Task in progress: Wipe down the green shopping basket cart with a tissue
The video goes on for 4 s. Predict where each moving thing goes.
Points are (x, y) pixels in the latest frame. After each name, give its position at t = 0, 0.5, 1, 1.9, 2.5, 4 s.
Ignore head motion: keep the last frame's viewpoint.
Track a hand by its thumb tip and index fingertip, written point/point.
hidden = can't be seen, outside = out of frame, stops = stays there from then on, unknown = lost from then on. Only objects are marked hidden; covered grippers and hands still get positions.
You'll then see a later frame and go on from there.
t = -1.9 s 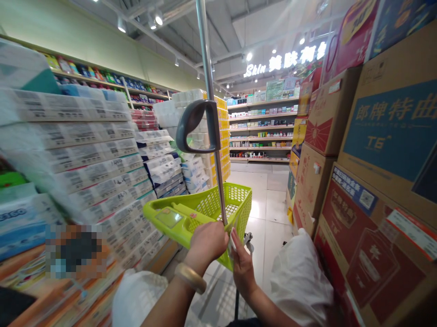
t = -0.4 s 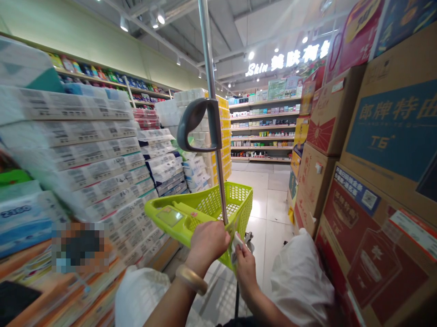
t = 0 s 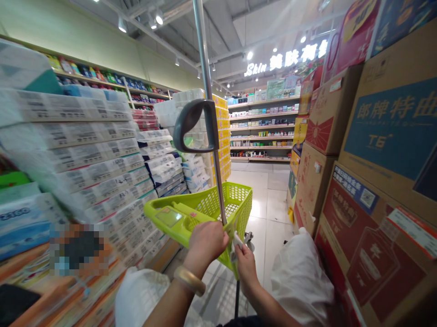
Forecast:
white tissue: (237, 239) (231, 235) (225, 236) (226, 229) (217, 226) (214, 228)
left hand: (224, 231)/(219, 234) (221, 233)/(218, 236) (220, 234)/(215, 235) (217, 235)/(213, 237) (212, 237)/(212, 226) (203, 242)/(210, 227)
right hand: (234, 242)/(232, 233) (230, 242)/(229, 229) (225, 246)/(223, 231) (229, 237)/(224, 223) (222, 235)/(212, 223) (214, 239)/(204, 225)

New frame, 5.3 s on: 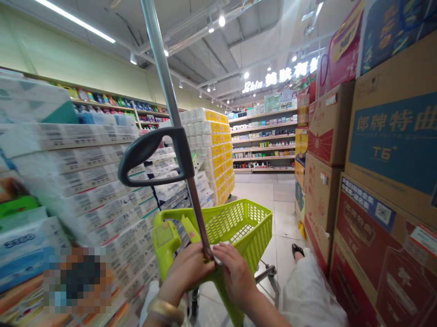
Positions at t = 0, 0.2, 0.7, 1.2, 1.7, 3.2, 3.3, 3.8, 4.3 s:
green shopping basket cart: (224, 234) (222, 233) (228, 232) (232, 232) stops
white tissue: (215, 256) (224, 246) (232, 244) (228, 245) (221, 252) (233, 246) (223, 251) (226, 250) (236, 244)
left hand: (213, 261)/(214, 264) (213, 262)/(211, 264) (218, 260)/(215, 263) (220, 257)/(215, 261) stops
right hand: (222, 261)/(210, 252) (231, 254)/(220, 246) (236, 251)/(226, 243) (234, 252)/(222, 244) (231, 259)/(219, 250) (238, 254)/(227, 243) (233, 259)/(221, 248) (236, 260)/(223, 247) (242, 253)/(232, 242)

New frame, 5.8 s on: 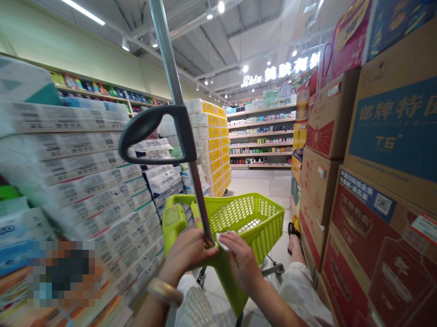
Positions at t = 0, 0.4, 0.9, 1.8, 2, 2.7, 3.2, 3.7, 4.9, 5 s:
white tissue: (221, 242) (219, 242) (222, 240) (231, 235) (221, 241) (236, 233) (229, 239) (221, 246) (227, 253) (231, 252)
right hand: (231, 247)/(220, 239) (229, 249)/(217, 240) (228, 246)/(218, 239) (233, 240)/(225, 235) (230, 248)/(219, 238) (239, 241)/(230, 234) (237, 247)/(227, 237) (232, 256)/(220, 246) (235, 258)/(224, 250) (238, 257)/(226, 249)

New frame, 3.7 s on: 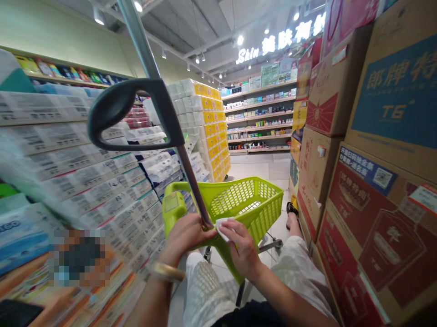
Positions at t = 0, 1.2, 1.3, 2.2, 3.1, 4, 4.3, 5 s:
white tissue: (221, 227) (227, 233) (231, 231) (240, 227) (238, 236) (237, 217) (236, 217) (232, 221)
left hand: (215, 231)/(210, 234) (214, 233)/(209, 235) (213, 233)/(209, 234) (213, 233)/(209, 233) (214, 233)/(209, 233) (213, 234)/(209, 236) (209, 227)/(201, 230) (226, 233)/(225, 230)
right hand: (232, 235)/(220, 227) (235, 237)/(224, 230) (238, 235)/(226, 229) (243, 231)/(234, 225) (241, 239)/(233, 234) (241, 223)/(230, 216) (239, 222)/(229, 216) (239, 227)/(228, 218)

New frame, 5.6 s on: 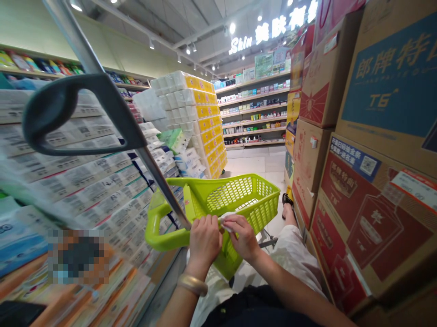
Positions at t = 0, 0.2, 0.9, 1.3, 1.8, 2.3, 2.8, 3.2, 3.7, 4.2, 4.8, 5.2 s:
green shopping basket cart: (222, 208) (222, 208) (222, 209) (223, 209) (222, 210) (223, 210) (222, 211) (224, 211) (227, 211) (229, 212) (231, 209) (231, 209)
white tissue: (225, 220) (232, 218) (234, 220) (229, 225) (236, 219) (236, 211) (239, 211) (235, 212) (239, 211) (239, 214) (228, 220) (231, 222)
left hand: (216, 230)/(216, 228) (216, 230)/(216, 227) (216, 231)/(217, 227) (216, 232)/(217, 226) (216, 232)/(217, 226) (217, 232)/(217, 227) (217, 231)/(217, 228) (218, 232)/(217, 228) (215, 227)/(214, 225) (216, 224)/(214, 213) (219, 230)/(220, 220) (219, 230)/(220, 222)
right hand: (231, 228)/(221, 225) (235, 226)/(224, 222) (238, 225)/(229, 223) (234, 229)/(226, 227) (240, 221)/(234, 219) (242, 216)/(230, 210) (242, 214)/(232, 208) (239, 216)/(229, 211) (244, 216)/(233, 209) (244, 220)/(234, 210) (235, 226)/(223, 216) (240, 226)/(228, 215)

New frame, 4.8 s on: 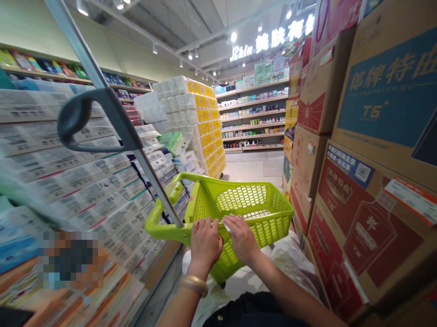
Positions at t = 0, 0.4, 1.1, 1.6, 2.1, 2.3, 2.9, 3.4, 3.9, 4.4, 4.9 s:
white tissue: (227, 224) (230, 226) (248, 221) (248, 223) (248, 225) (243, 227) (257, 223) (258, 222) (254, 224) (236, 220) (246, 214)
left hand: (217, 234)/(218, 224) (218, 234)/(218, 226) (218, 234)/(219, 224) (219, 233)/(220, 224) (219, 232)/(220, 223) (219, 232)/(220, 223) (218, 230)/(219, 222) (220, 230)/(220, 221) (220, 230)/(220, 221) (220, 230)/(221, 221) (222, 224)/(222, 217)
right hand: (234, 230)/(222, 220) (238, 230)/(227, 219) (253, 228)/(243, 218) (253, 231)/(243, 221) (254, 232)/(243, 225) (251, 232)/(240, 226) (262, 229)/(252, 221) (261, 227)/(254, 220) (259, 228)/(251, 222) (245, 228)/(232, 218) (252, 217)/(242, 211)

